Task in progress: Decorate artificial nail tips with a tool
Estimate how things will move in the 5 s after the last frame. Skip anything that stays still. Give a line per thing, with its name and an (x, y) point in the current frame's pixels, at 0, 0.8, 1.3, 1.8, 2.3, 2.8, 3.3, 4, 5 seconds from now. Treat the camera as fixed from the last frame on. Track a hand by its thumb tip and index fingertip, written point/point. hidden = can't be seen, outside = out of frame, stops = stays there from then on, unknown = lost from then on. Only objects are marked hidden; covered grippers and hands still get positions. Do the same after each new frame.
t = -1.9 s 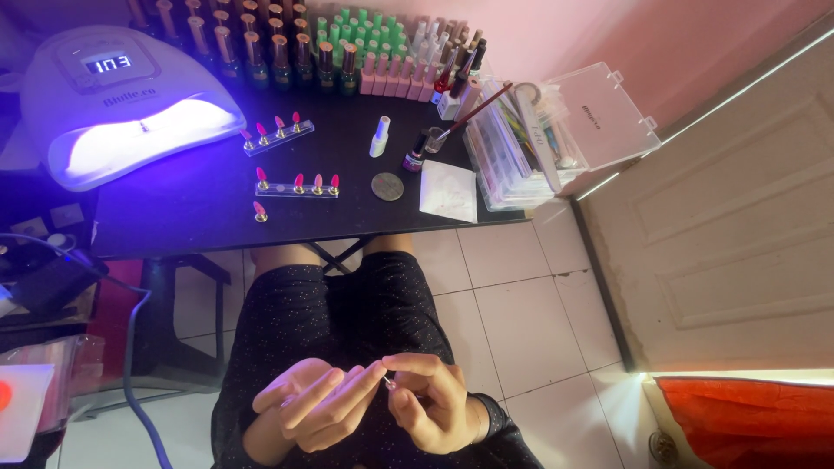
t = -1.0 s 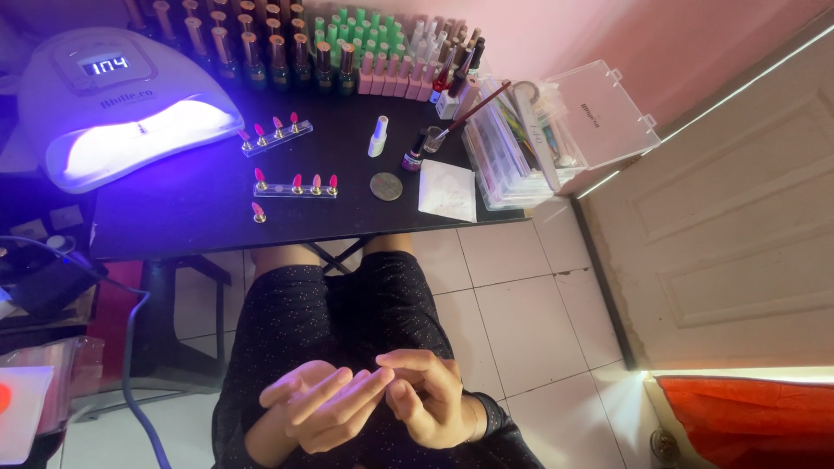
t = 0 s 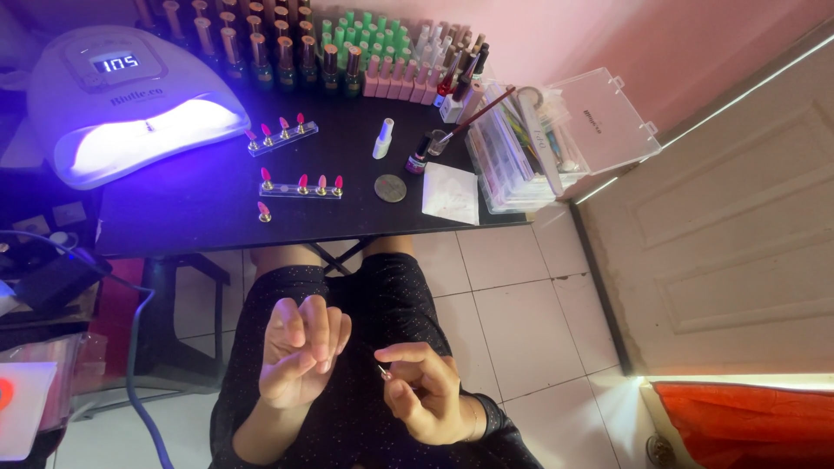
pink dotting tool: (386, 374) (356, 384) (359, 384) (361, 383) (362, 378) (362, 378) (360, 379) (360, 379) (376, 378)
left hand: (316, 351)/(297, 347) (340, 370)/(314, 364) (344, 371)/(322, 368) (357, 377)/(330, 375) (355, 367)/(328, 381) (355, 367)/(332, 386) (352, 368)/(319, 383) (346, 368)/(316, 381) (374, 374)/(371, 367)
right hand: (394, 378)/(379, 357) (366, 393)/(351, 374) (368, 393)/(353, 373) (369, 394)/(352, 373) (370, 387)/(352, 365) (373, 386)/(351, 361) (372, 386)/(355, 365) (367, 387)/(356, 368) (374, 386)/(367, 372)

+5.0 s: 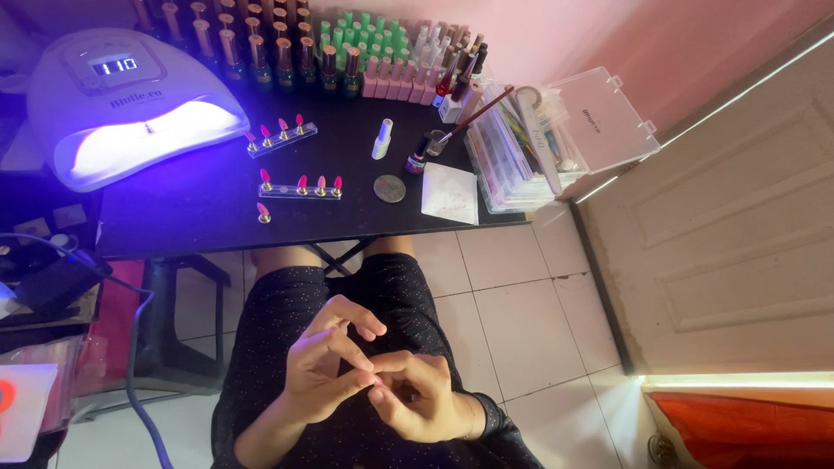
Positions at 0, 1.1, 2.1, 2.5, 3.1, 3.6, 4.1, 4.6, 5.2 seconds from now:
pink dotting tool: (375, 379) (367, 357) (346, 384) (351, 380) (342, 299) (325, 301) stops
left hand: (374, 375)/(370, 369) (331, 341)/(327, 339) (318, 385)/(357, 339) (316, 372)/(348, 330) (330, 280)/(365, 281) (344, 293)/(355, 298) stops
right hand: (374, 387)/(366, 374) (405, 364)/(383, 353) (364, 385)/(358, 363) (350, 401)/(350, 371) (343, 303)/(342, 295) (340, 313)/(338, 305) (342, 316)/(341, 307) (340, 317)/(342, 309) (335, 324)/(339, 308)

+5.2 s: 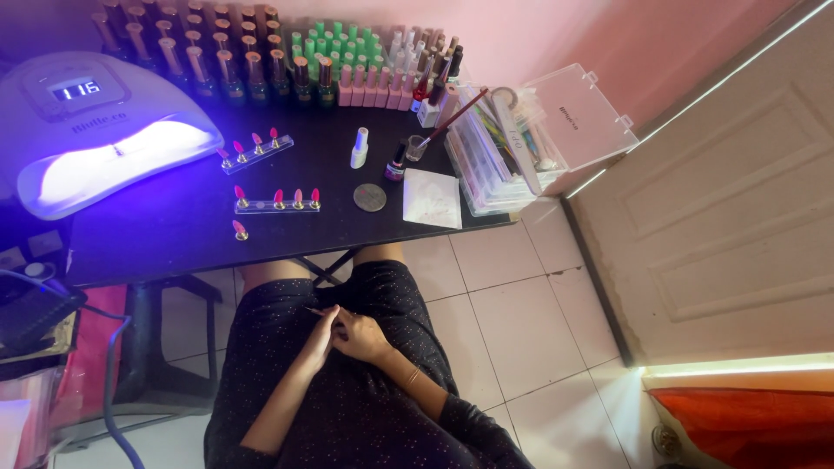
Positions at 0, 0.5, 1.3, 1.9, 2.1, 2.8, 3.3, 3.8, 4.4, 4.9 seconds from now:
pink dotting tool: (323, 314) (321, 314) (331, 321) (348, 303) (377, 282) (345, 205) (335, 215) stops
left hand: (340, 305)/(346, 311) (337, 304)/(343, 311) (310, 298)/(345, 300) (304, 297)/(343, 296) (316, 299)/(345, 302) (331, 302)/(353, 305) (336, 302)/(356, 305) stops
right hand: (330, 337)/(333, 321) (326, 341)/(330, 321) (328, 325)/(328, 317) (362, 312)/(351, 304) (382, 298)/(379, 287) (343, 233)/(343, 217) (438, 157)/(451, 148) (443, 128)/(439, 135) (433, 127)/(431, 123) (434, 127)/(430, 125)

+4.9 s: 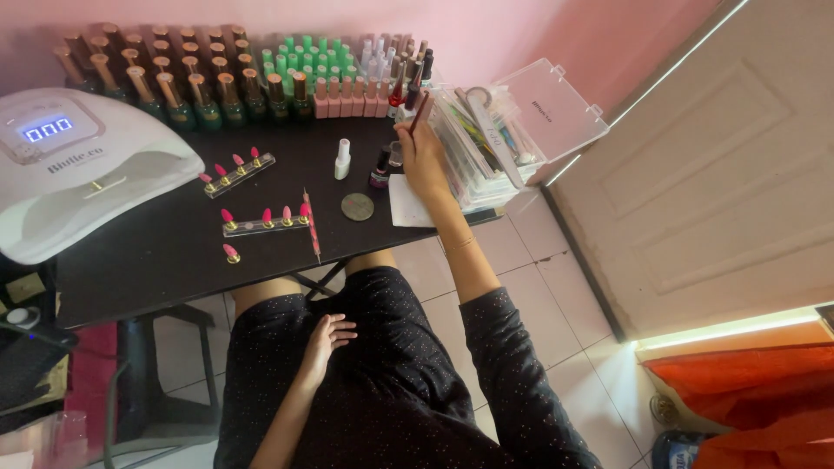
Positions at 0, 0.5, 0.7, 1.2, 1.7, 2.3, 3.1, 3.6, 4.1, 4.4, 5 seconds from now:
brown-handled nail brush: (414, 124) (433, 129) (436, 129) (421, 121) (420, 122) (419, 123) (428, 119) stops
left hand: (326, 313)/(346, 314) (327, 313)/(345, 314) (327, 313)/(344, 314) (329, 313)/(345, 314) (330, 313)/(345, 314) (330, 313)/(345, 315) (329, 313)/(345, 314) (328, 312)/(344, 314) (328, 312)/(344, 314) (332, 313)/(344, 313) (139, 249)/(147, 238)
right hand: (400, 127)/(396, 125) (418, 123)/(416, 123) (421, 124)/(420, 123) (400, 125)/(409, 133) (403, 125)/(409, 129) (409, 125)/(408, 107) (406, 129)/(416, 114) (407, 127)/(420, 125) (403, 136)/(423, 130) (371, 162)/(385, 153) (319, 271)/(326, 276)

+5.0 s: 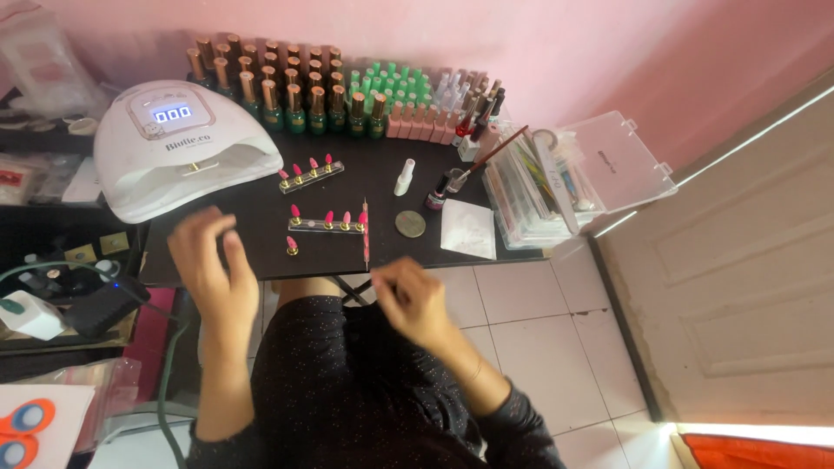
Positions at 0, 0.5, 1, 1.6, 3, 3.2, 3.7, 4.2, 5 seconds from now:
pink nail tip on gold stand: (194, 165) (205, 160) (217, 153) (323, 204) (321, 208) (321, 208) (321, 208) (321, 208) (327, 211)
left hand: (229, 230)/(236, 222) (221, 181)/(203, 165) (224, 184)/(225, 158) (319, 225)/(331, 204) (323, 267)/(316, 239) (324, 267)/(313, 239) (323, 266)/(310, 240) (324, 268)/(315, 244) (332, 263)/(319, 242)
right hand: (370, 279)/(376, 285) (387, 331)/(384, 327) (390, 338)/(387, 336) (391, 342)/(389, 339) (388, 343)/(386, 342) (389, 343)/(386, 342) (388, 343)/(385, 343) (390, 339)/(387, 337) (329, 227)/(325, 168)

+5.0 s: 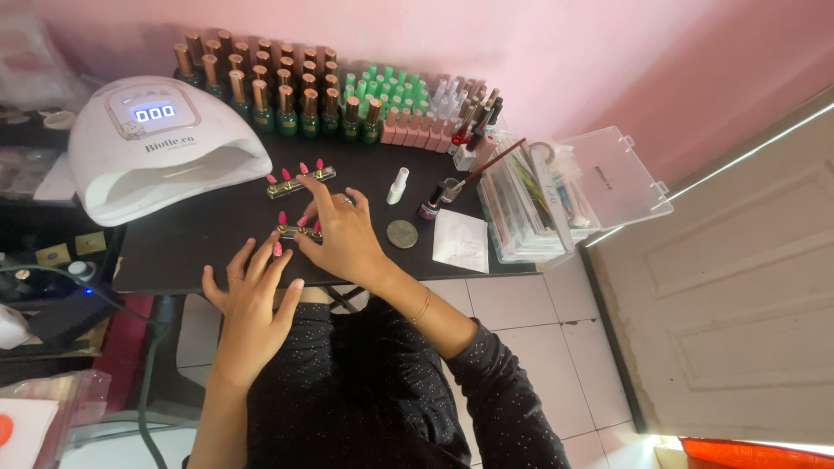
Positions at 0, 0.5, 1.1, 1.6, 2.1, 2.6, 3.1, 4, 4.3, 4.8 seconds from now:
pink nail tip on gold stand: (301, 225) (303, 227) (340, 166) (339, 162) stops
pink nail tip on gold stand: (278, 250) (279, 252) (280, 252) (289, 250) (289, 250) (288, 246) (210, 172) hidden hidden hidden
left hand: (304, 281)/(292, 257) (311, 283)/(297, 257) (311, 286)/(298, 258) (307, 292)/(302, 255) (305, 304)/(304, 263) (307, 305)/(305, 267) (306, 302)/(302, 274) (308, 303)/(302, 280) (306, 299)/(302, 280) (290, 308)/(295, 262)
right hand: (303, 242)/(299, 180) (304, 240)/(298, 179) (339, 176)/(339, 128) (341, 172)/(340, 127) (322, 270)/(309, 254) (317, 280)/(287, 250) (242, 216)/(205, 177) (211, 212)/(207, 189) (220, 281)/(214, 239) (293, 337)/(278, 326)

